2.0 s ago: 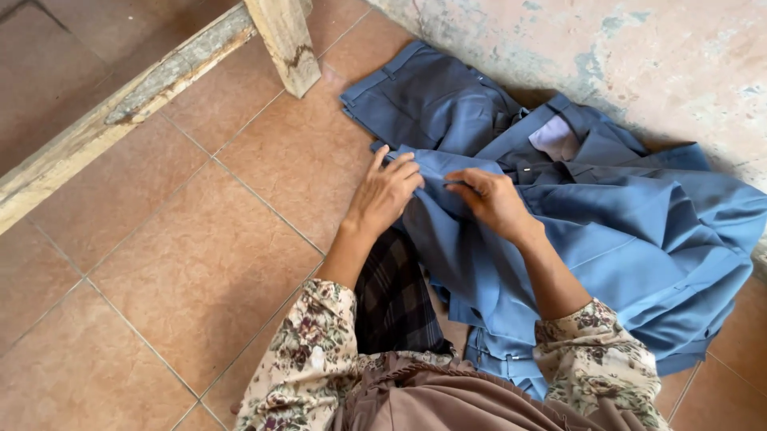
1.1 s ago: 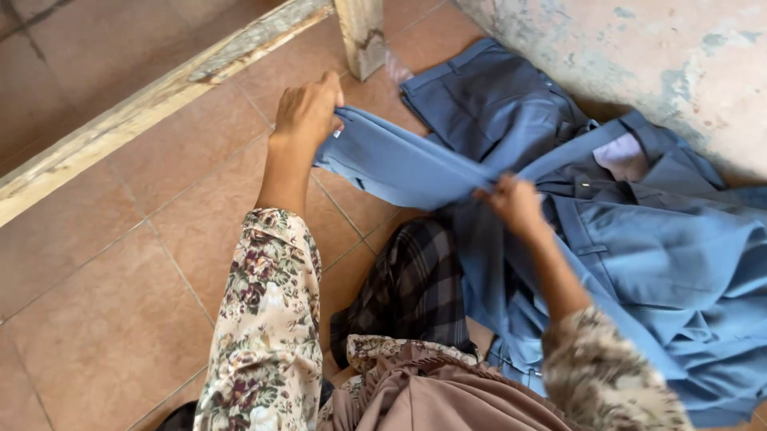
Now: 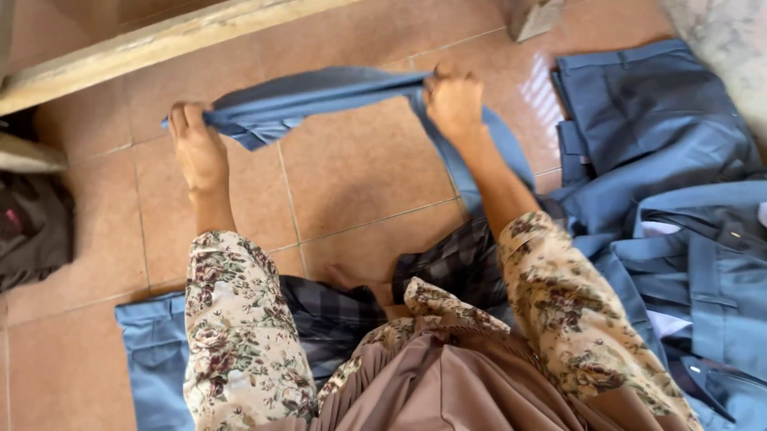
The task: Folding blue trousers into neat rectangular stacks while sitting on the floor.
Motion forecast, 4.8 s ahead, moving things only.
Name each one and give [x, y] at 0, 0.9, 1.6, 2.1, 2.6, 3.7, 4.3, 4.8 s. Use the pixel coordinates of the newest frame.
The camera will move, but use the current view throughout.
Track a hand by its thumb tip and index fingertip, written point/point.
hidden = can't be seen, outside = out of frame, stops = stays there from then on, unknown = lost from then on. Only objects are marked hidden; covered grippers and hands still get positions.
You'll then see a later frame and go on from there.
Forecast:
blue trousers: [378, 86] [346, 170] [287, 170] [290, 202] [306, 203] [308, 209] [326, 219] [307, 222]
left hand: [216, 129]/[208, 111] [307, 185]/[312, 196] [185, 171]/[201, 170] [151, 256]/[173, 253] [329, 231]/[327, 226] [326, 245]/[322, 235] [365, 255]/[370, 233] [400, 232]/[407, 225]
right hand: [428, 89]/[430, 89] [358, 216]/[362, 208] [424, 158]/[418, 140] [410, 213]/[392, 207] [433, 202]/[441, 195] [430, 209]/[444, 203] [488, 165]/[486, 152] [375, 195]/[387, 171]

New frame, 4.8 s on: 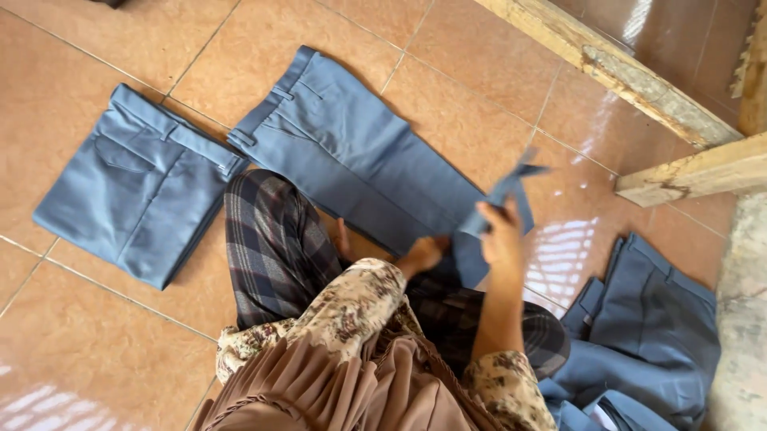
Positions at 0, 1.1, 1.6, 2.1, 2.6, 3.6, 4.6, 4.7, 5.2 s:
blue trousers: [383, 174] [358, 162] [414, 181] [397, 187] [405, 187] [415, 179] [427, 184] [427, 187] [431, 196]
left hand: [443, 242]/[448, 240] [358, 210]/[352, 189] [410, 239]/[412, 217] [418, 268]/[414, 264] [354, 176]/[349, 179] [365, 192]/[351, 193] [428, 233]/[416, 253] [420, 243]/[399, 260] [426, 235]/[407, 233]
right hand: [482, 205]/[501, 193] [461, 241]/[475, 250] [534, 216]/[548, 213] [409, 189]/[420, 174] [385, 239]/[405, 220] [391, 249]/[416, 216] [423, 242]/[418, 243] [425, 238]/[423, 243] [477, 221]/[476, 231]

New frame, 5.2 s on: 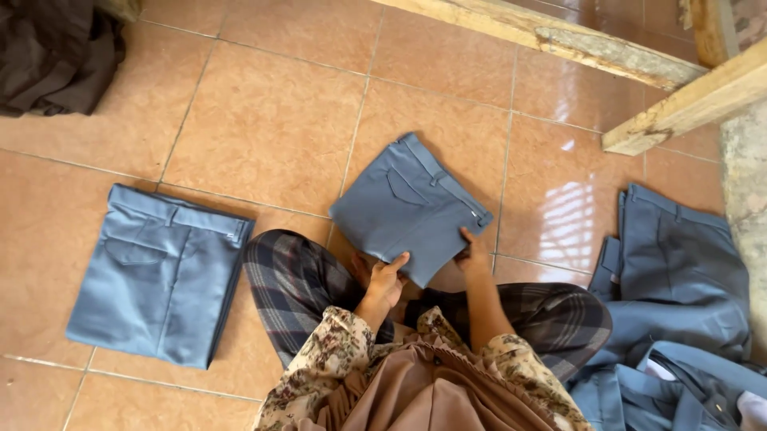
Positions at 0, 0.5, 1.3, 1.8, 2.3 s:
blue trousers: [410, 208] [406, 218] [119, 317] [139, 310] [150, 323]
left hand: [412, 250]/[395, 251] [363, 253]/[366, 235] [142, 392]/[116, 392] [170, 389]/[146, 398] [165, 398]/[144, 407]
right hand: [461, 222]/[464, 230] [469, 176]/[468, 169] [204, 254]/[218, 227] [226, 262]/[236, 231] [221, 250]/[233, 243]

